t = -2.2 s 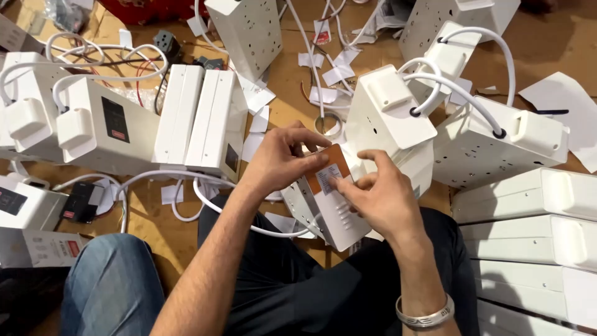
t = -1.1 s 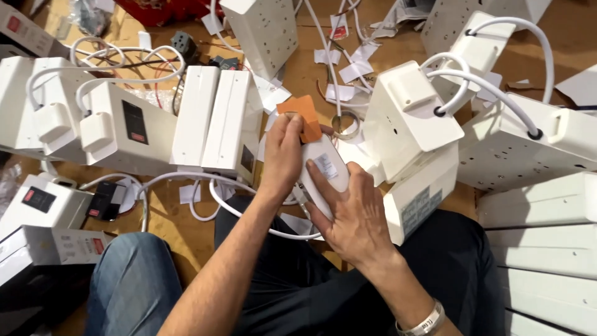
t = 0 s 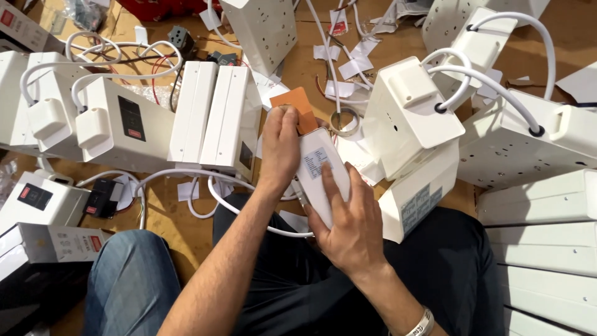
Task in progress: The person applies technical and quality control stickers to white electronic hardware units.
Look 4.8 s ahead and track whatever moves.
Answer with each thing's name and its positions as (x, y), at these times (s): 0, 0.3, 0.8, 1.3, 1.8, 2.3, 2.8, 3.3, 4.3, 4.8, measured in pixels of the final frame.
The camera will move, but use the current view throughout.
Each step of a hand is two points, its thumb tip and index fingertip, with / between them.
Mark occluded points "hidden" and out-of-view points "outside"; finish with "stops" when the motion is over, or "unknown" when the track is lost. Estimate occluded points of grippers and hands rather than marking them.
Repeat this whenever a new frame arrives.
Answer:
white electronic unit with cable: (319, 175) (319, 175) (336, 223) (299, 246) (301, 225) (312, 220) (306, 196) (286, 202) (212, 241) (124, 221)
orange card: (295, 108) (295, 110) (338, 144) (353, 190) stops
left hand: (291, 108)/(303, 116) (291, 110)/(306, 116) (338, 142)/(339, 142) (305, 161)/(295, 153) (285, 206)/(284, 181) (294, 234)/(314, 180) (287, 204)/(293, 146) (261, 200)/(258, 162) (151, 228)/(201, 196) (152, 227)/(178, 196)
right hand: (308, 208)/(326, 165) (306, 212)/(307, 180) (337, 265)/(374, 220) (312, 310)/(324, 263) (321, 278)/(345, 231) (329, 266)/(356, 213) (342, 214)/(375, 153) (299, 191)/(325, 143) (249, 321)/(265, 228) (127, 266)/(120, 201)

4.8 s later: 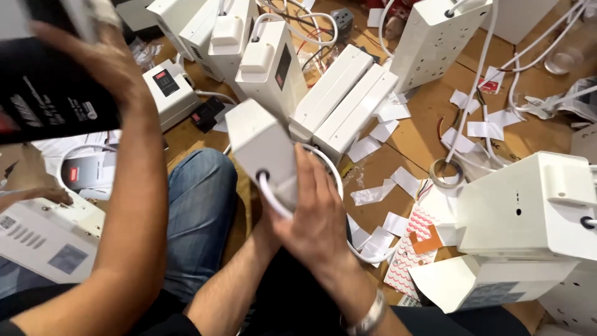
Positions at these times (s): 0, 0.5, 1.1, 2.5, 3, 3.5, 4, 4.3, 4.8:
white electronic unit with cable: (266, 154) (257, 129) (221, 131) (232, 133) stops
white electronic unit with cable: (437, 42) (437, 42) (437, 42) (437, 42) (437, 42) (437, 42) (437, 60) (465, 71) (400, 160)
white power cable: (338, 182) (338, 182) (338, 182) (394, 248) (410, 227) (415, 189) (426, 176) (381, 185) (381, 185)
left hand: (273, 171)/(300, 157) (248, 158)/(270, 146) (235, 154)/(254, 145) (321, 206)/(330, 194) (351, 215)/(357, 206) (473, 42)/(463, 38) (451, 44)/(441, 34) (452, 74)/(428, 52) (329, 132)/(340, 127)
right hand: (269, 194)/(301, 142) (247, 133)/(251, 122) (273, 198)/(269, 181) (351, 255)/(358, 242) (372, 245)/(383, 228) (367, 223)/(365, 212) (373, 214)/(376, 202) (396, 203)/(399, 191) (460, 247)/(473, 199)

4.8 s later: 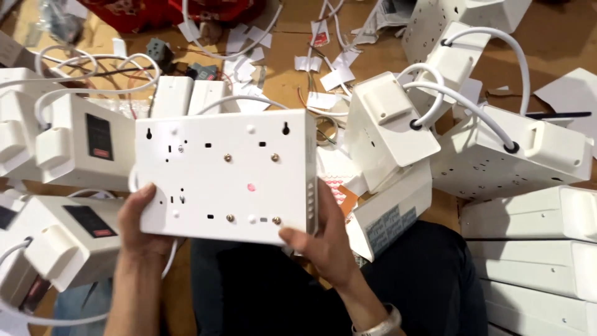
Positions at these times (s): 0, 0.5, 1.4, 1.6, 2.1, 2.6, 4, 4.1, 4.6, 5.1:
white electronic unit with cable: (226, 177) (229, 192) (267, 266) (285, 260) (285, 254) (275, 202) (251, 19) stops
left hand: (153, 189)/(175, 172) (151, 203)/(177, 181) (198, 332)/(215, 256) outside/(290, 321) outside/(233, 275) (241, 248)/(235, 172) (269, 38)/(241, 22) (281, 127)/(270, 118) (258, 226)/(247, 220) (258, 224)/(247, 225)
right hand: (286, 233)/(296, 174) (290, 235)/(302, 174) (347, 196)/(308, 176) (341, 192)/(305, 176) (331, 193)/(305, 184) (331, 186)/(302, 176) (306, 182)/(294, 183) (303, 185)/(295, 183) (388, 172)/(412, 151) (376, 151)/(419, 126)

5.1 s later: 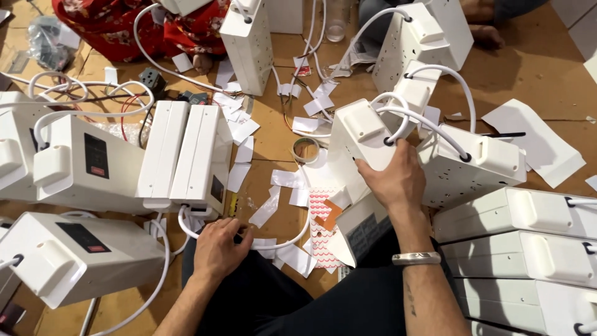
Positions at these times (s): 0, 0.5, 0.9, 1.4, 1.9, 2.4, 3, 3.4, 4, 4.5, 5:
white electronic unit with cable: (364, 145) (349, 192) (334, 212) (287, 234) (240, 241) (242, 239) (251, 236) (251, 231) (257, 290) (234, 308) (234, 308)
sheet of round red stickers: (323, 230) (323, 230) (323, 230) (323, 230) (323, 230) (314, 218) (319, 213) (330, 224) (361, 261) (305, 208) (282, 234)
left hand: (250, 232)/(239, 233) (252, 227)/(246, 218) (308, 176)/(320, 190) (283, 241)/(258, 203) (235, 244)/(207, 218) (229, 250)/(201, 219) (240, 246)/(217, 205) (249, 224)/(222, 199) (260, 275)/(245, 250) (262, 227)/(278, 235) (260, 228)/(267, 223)
right hand: (358, 163)/(393, 141) (346, 221)/(382, 197) (333, 258)/(371, 233) (305, 317)/(317, 271) (265, 312)/(273, 273) (304, 243)/(304, 229) (318, 224)/(317, 225) (315, 231)/(308, 226) (361, 266)/(370, 269) (287, 256)/(283, 247) (295, 259)/(302, 236)

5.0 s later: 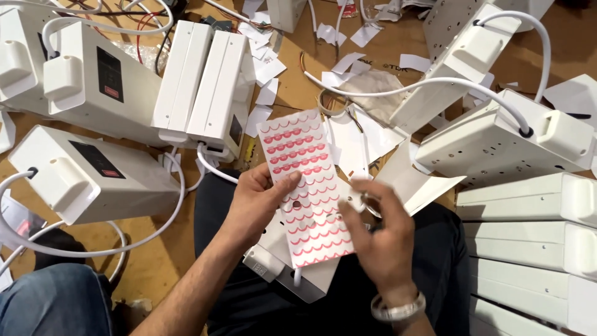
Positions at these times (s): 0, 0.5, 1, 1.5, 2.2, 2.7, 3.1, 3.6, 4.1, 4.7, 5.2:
white electronic unit with cable: (294, 261) (294, 261) (294, 261) (294, 261) (294, 261) (294, 261) (294, 261) (330, 226) (346, 234) (317, 270) (317, 270)
sheet of round red stickers: (306, 189) (298, 176) (311, 179) (256, 188) (266, 187) (270, 187) (343, 156) (363, 127) stops
sheet of grey technical labels: (415, 182) (415, 182) (415, 182) (415, 182) (415, 182) (415, 182) (415, 182) (415, 182) (433, 189) (368, 210) (339, 175)
small round red sticker: hidden hidden hidden (351, 172) (339, 185) (359, 199) stops
left hand: (297, 176)/(304, 172) (302, 166)/(303, 156) (309, 170)/(310, 152) (238, 170)/(244, 157) (249, 174)/(255, 164) (250, 172)/(255, 162) (305, 171)/(298, 152) (275, 201)/(269, 180) (296, 201)/(293, 184) (297, 180)/(306, 164) (275, 159)/(279, 135)
right hand: (334, 213)/(345, 191) (315, 167)/(317, 147) (318, 174)/(319, 161) (349, 178)/(347, 179) (332, 197)/(334, 194) (334, 187)/(337, 184) (331, 183)/(324, 180) (383, 150)/(393, 136) (442, 201)/(470, 192) (350, 276)/(331, 242) (390, 223)/(385, 206)

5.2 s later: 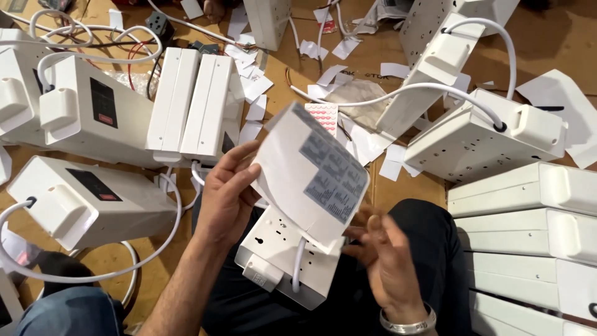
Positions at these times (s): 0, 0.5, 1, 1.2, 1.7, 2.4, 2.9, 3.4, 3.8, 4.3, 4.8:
sheet of grey technical labels: (312, 175) (327, 158) (331, 187) (323, 210) (327, 212) (341, 159) (374, 161) stops
grey technical label: hidden hidden hidden hidden hidden (438, 194) (372, 196) (340, 182) (350, 191) (333, 198) (369, 181)
left hand: (256, 167)/(259, 144) (300, 195)/(306, 187) (304, 194)/(299, 173) (316, 199)/(310, 171) (317, 200)/(315, 170) (310, 163)/(306, 146) (358, 185)/(355, 181) (326, 181)/(332, 179) (327, 201)/(329, 187) (324, 197)/(327, 198) (285, 204)/(276, 178)
right hand: (370, 219)/(366, 204) (338, 211)/(337, 202) (315, 302)/(317, 295) (337, 212)/(338, 186) (337, 212)/(333, 198) (453, 199)/(457, 198) (381, 200)/(399, 172) (363, 199)/(360, 182) (368, 196)/(360, 191) (348, 198)/(348, 185) (377, 192)/(376, 181)

